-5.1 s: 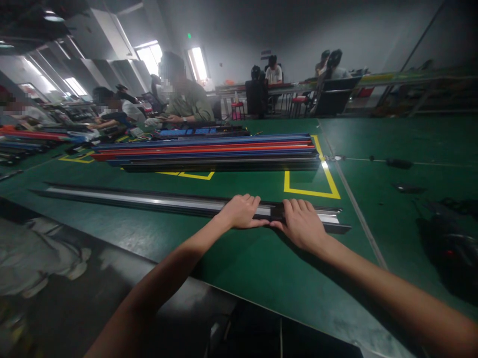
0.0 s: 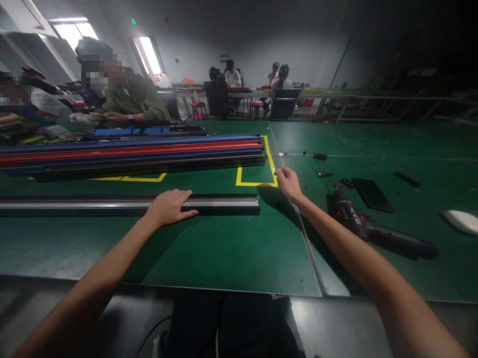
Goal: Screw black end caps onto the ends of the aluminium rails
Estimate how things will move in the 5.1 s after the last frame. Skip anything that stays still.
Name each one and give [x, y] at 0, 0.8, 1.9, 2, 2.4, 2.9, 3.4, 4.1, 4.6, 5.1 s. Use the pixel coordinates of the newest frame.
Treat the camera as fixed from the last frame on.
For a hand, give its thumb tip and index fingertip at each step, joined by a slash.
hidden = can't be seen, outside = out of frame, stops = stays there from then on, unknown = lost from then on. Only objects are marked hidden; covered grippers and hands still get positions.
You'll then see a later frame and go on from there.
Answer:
long black and silver aluminium rail: [128, 206] [136, 204] [150, 202] [151, 204] [150, 204] [161, 204] [168, 205] [172, 206] [158, 203] [154, 204]
black end cap with three holes: [347, 183] [347, 183] [347, 183] [347, 183] [347, 183] [347, 183] [347, 183] [349, 184] [351, 184] [332, 169]
left hand: [197, 210]/[192, 194] [197, 212]/[192, 195] [195, 212]/[192, 197] [194, 214]/[192, 197] [196, 214]/[201, 192] [241, 213]/[233, 199] [236, 214]/[228, 204] stops
right hand: [274, 170]/[273, 179] [260, 189]/[264, 194] [264, 190]/[264, 194] [265, 191]/[265, 195] [278, 184]/[278, 183] [306, 185]/[305, 184] [297, 188]/[296, 188] [343, 170]/[345, 168] [347, 183]/[349, 182] [334, 165]/[330, 162]

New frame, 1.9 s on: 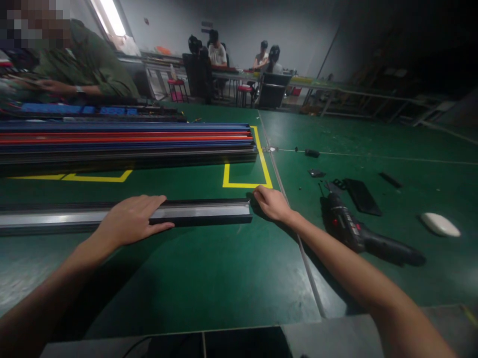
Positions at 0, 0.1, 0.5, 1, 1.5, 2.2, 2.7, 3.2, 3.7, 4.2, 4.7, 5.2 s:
long black and silver aluminium rail: [101, 216] [103, 218] [100, 221] [117, 220] [129, 220] [135, 220] [112, 219] [107, 220] [106, 221] [113, 221] [129, 220] [128, 221]
black end cap with three holes: [340, 184] [340, 184] [340, 184] [340, 184] [340, 184] [340, 184] [340, 185] [326, 170] [250, 210] [249, 211] [307, 194] hidden
left hand: [170, 223]/[165, 202] [168, 225]/[166, 203] [172, 226]/[178, 197] [228, 224]/[218, 204] [222, 225]/[212, 210] stops
right hand: [255, 193]/[254, 197] [255, 194]/[254, 197] [270, 186]/[270, 184] [298, 187]/[297, 185] [289, 190]/[288, 189] [335, 171]/[337, 168] [337, 183]/[339, 183] [329, 166]/[325, 162] [260, 207]/[255, 206] [256, 210]/[250, 209] [312, 189]/[304, 186] [300, 175]/[304, 174]

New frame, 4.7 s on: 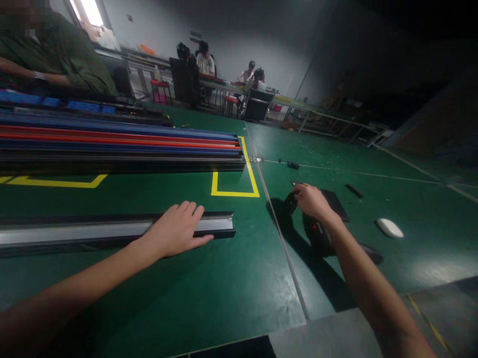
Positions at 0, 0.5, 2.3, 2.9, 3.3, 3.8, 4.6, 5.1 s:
long black and silver aluminium rail: [105, 232] [103, 233] [112, 233] [139, 234] [129, 231] [98, 231] [111, 230] [107, 231]
black end cap with three holes: [291, 203] hidden [288, 191] stops
black end cap: [297, 184] hidden hidden [233, 226] [235, 220] [239, 220] [233, 224] [232, 224]
left hand: [213, 234]/[201, 217] [212, 233]/[201, 217] [209, 234]/[196, 219] [202, 232]/[193, 223] [205, 235]/[194, 217] [208, 237]/[197, 215] stops
right hand: [295, 198]/[288, 195] [284, 185]/[287, 184] unknown

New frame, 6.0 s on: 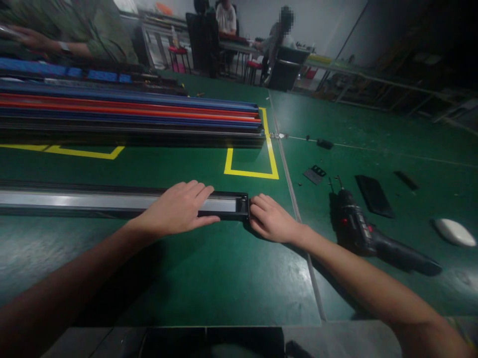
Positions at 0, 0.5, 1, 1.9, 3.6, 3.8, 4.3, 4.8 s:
long black and silver aluminium rail: [112, 202] [117, 209] [130, 202] [108, 206] [14, 214] [6, 214] [45, 206] [86, 204]
black end cap: [244, 207] [248, 207] [251, 207] [246, 213] [221, 212] [221, 211] [222, 210] [227, 211]
black cordless drill: [366, 237] [366, 237] [366, 237] [366, 237] [383, 247] [364, 213] [309, 213] [311, 218]
left hand: [218, 216]/[212, 191] [254, 221]/[257, 194] [252, 219]/[255, 200] [248, 209]/[256, 210] [226, 200]/[227, 203] [223, 201]/[227, 204] [226, 198]/[224, 202] [224, 192]/[226, 201]
right hand: [249, 217]/[250, 219] [246, 218]/[250, 217] [255, 208]/[256, 210] [298, 199]/[295, 196] [379, 282]/[356, 247] [393, 251]/[341, 229] [319, 239]/[293, 213] [319, 239]/[293, 223]

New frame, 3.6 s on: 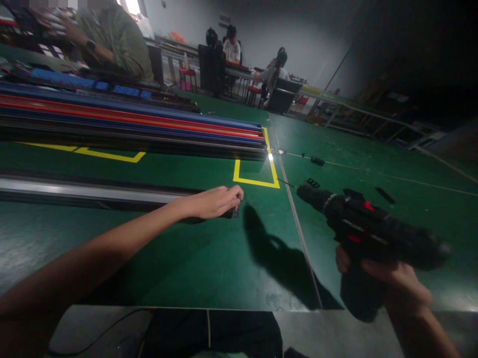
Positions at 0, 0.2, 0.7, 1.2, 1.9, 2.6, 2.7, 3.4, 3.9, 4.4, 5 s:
long black and silver aluminium rail: [108, 194] [99, 194] [127, 191] [150, 192] [131, 187] stops
black cordless drill: [364, 237] [348, 209] [309, 213] [313, 216] [311, 217] [310, 216] [310, 216] [308, 215] [308, 216] [308, 217] [311, 213]
small dark screw: hidden hidden hidden hidden [230, 184] [232, 182] [232, 181] [233, 183] [233, 185] [236, 187] [245, 173]
left hand: [240, 201]/[239, 204] [236, 202]/[239, 206] [240, 199]/[237, 204] [240, 194]/[239, 203] [234, 186]/[231, 186] [232, 181]/[230, 184] [234, 181]/[230, 185] [233, 182]/[231, 186] [233, 183]/[231, 186] [234, 184]/[233, 186] [233, 183]/[237, 182]
right hand: [361, 260]/[345, 239] [367, 233]/[334, 221] [317, 234]/[295, 214] [317, 234]/[296, 221] [316, 219]/[294, 224] [315, 219]/[294, 224] [315, 220]/[293, 224] [313, 219]/[293, 222] [312, 219]/[293, 223] [309, 220]/[292, 224] [311, 214]/[297, 218]

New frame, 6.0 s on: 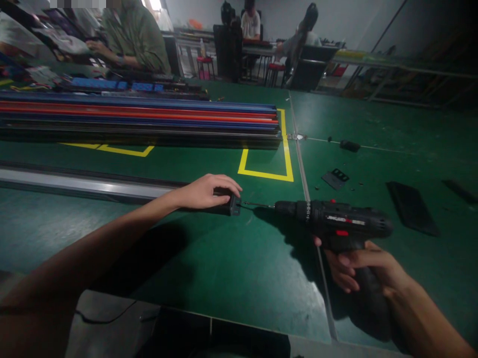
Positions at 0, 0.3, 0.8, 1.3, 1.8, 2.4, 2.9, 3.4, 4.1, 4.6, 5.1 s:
black cordless drill: [345, 231] [338, 232] [333, 234] [333, 233] [334, 234] [335, 234] [334, 234] [332, 233] [327, 230] stops
small dark screw: [245, 204] [237, 211] [237, 214] [237, 213] [237, 213] [237, 213] [237, 214] hidden hidden hidden hidden
right hand: [341, 260]/[317, 242] [340, 262]/[314, 246] [335, 263]/[310, 247] [335, 264]/[311, 247] [337, 265]/[312, 247] [338, 264]/[312, 247] [339, 265]/[312, 247] [335, 265]/[310, 248] [331, 260]/[307, 246] [330, 256]/[307, 246] [329, 255]/[307, 246]

